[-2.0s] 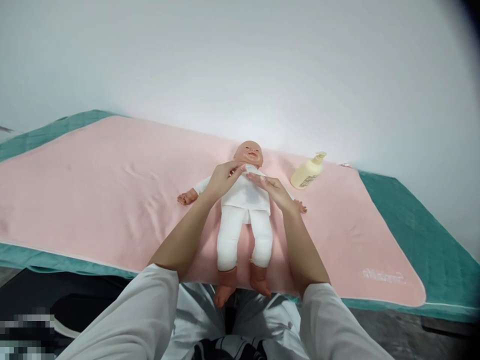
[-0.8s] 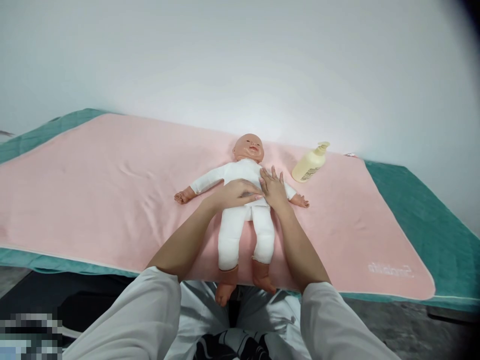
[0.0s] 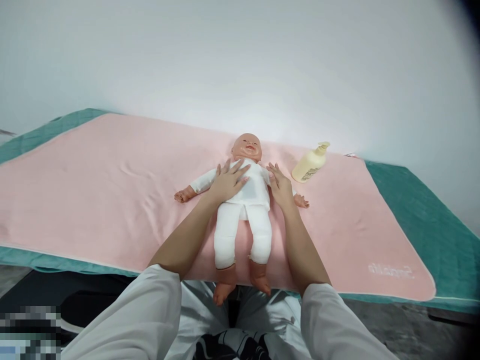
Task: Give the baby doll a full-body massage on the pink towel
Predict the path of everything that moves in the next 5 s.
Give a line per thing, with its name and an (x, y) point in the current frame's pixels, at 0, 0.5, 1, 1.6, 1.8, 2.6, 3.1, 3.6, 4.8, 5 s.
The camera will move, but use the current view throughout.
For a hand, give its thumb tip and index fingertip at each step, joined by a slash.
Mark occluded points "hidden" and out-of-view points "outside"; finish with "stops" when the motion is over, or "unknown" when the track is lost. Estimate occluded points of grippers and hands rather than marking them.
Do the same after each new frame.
left hand: (248, 178)/(250, 166) (231, 169)/(233, 161) (230, 170)/(232, 162) (232, 169)/(233, 162) (235, 164)/(237, 159) (254, 188)/(259, 178) (247, 179)/(244, 165) (234, 171)/(235, 162) (255, 185)/(256, 196) (261, 202)/(261, 210)
right hand: (270, 172)/(264, 166) (257, 191)/(244, 198) (249, 191)/(237, 191) (258, 180)/(255, 169) (260, 179)/(258, 170) (262, 177)/(260, 168) (266, 175)/(258, 169) (243, 205)/(238, 203) (260, 178)/(259, 170) (260, 179)/(259, 170)

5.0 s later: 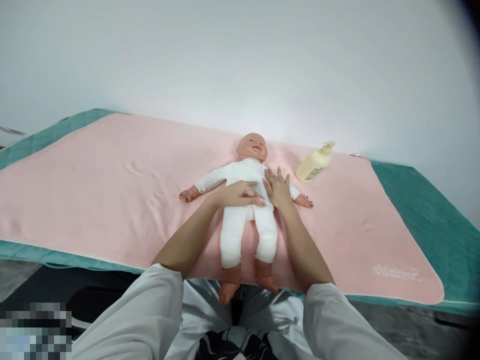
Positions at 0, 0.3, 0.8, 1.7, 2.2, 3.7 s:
left hand: (266, 202)/(265, 210) (262, 197)/(267, 197) (250, 177)/(254, 167) (236, 169)/(238, 163) (238, 170)/(240, 163) (223, 171)/(229, 170)
right hand: (264, 178)/(263, 169) (265, 178)/(263, 170) (266, 178)/(263, 169) (249, 204)/(241, 201) (253, 186)/(250, 172) (280, 180)/(270, 176)

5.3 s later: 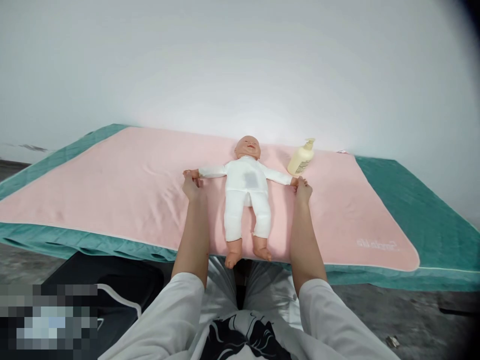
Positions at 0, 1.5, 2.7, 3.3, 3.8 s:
left hand: (190, 172)/(192, 172) (245, 179)/(251, 176) (199, 171)/(185, 174) (204, 162)/(193, 157) (243, 178)/(246, 175)
right hand: (300, 176)/(297, 179) (257, 189)/(252, 187) unknown

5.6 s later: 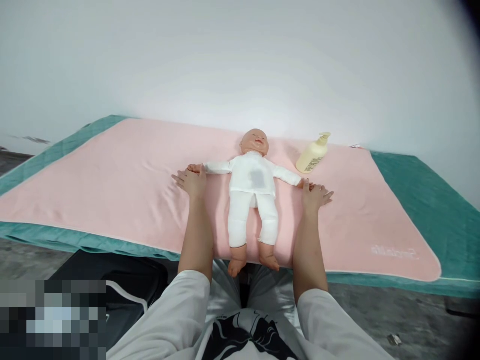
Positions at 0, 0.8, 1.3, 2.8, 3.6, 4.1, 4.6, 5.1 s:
left hand: (202, 167)/(189, 169) (210, 162)/(200, 152) (248, 177)/(251, 172) (204, 164)/(185, 161) (203, 165)/(188, 161) (235, 168)/(223, 153) (254, 181)/(256, 176) (250, 178)/(251, 173)
right hand: (307, 180)/(312, 186) (297, 179)/(308, 170) (273, 188)/(266, 181) (304, 178)/(317, 173) (305, 179)/(317, 175) (284, 184)/(285, 175) (268, 190)/(262, 187) (275, 186)/(272, 180)

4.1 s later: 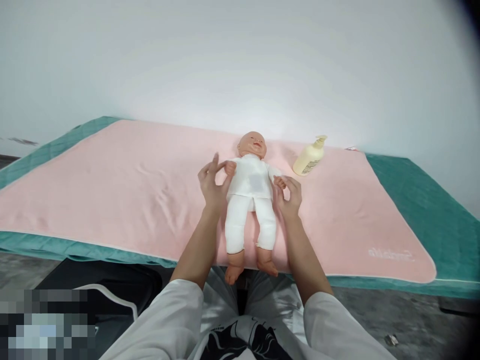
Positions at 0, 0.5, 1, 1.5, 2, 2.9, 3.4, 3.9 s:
left hand: (231, 171)/(219, 156) (251, 184)/(253, 179) (247, 181)/(248, 176) (214, 167)/(204, 155) (196, 169)/(183, 167) (199, 164)/(187, 157) (249, 182)/(244, 171) (253, 189)/(255, 179)
right hand: (281, 188)/(283, 179) (266, 194)/(260, 191) (273, 189)/(270, 183) (298, 181)/(305, 172) (305, 181)/(306, 185) (299, 182)/(310, 175) (272, 191)/(269, 184) (266, 193)/(260, 189)

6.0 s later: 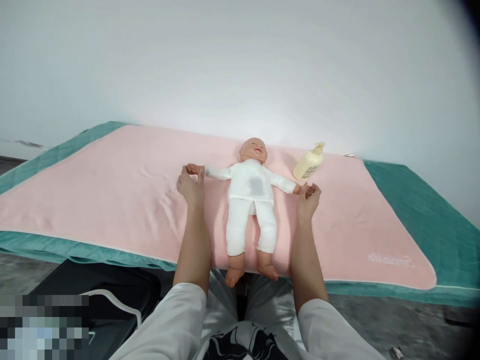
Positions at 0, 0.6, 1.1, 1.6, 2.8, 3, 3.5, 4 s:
left hand: (201, 171)/(190, 163) (236, 177)/(237, 168) (249, 185)/(252, 180) (248, 185)/(252, 180) (201, 174)/(188, 172) (202, 176)/(189, 178) (200, 175)/(188, 180) (218, 171)/(210, 161)
right hand: (305, 186)/(312, 183) (279, 192)/(278, 184) (271, 194)/(267, 188) (271, 194)/(268, 187) (301, 188)/(307, 189) (298, 189)/(303, 191) (299, 188)/(301, 191) (288, 188)/(295, 180)

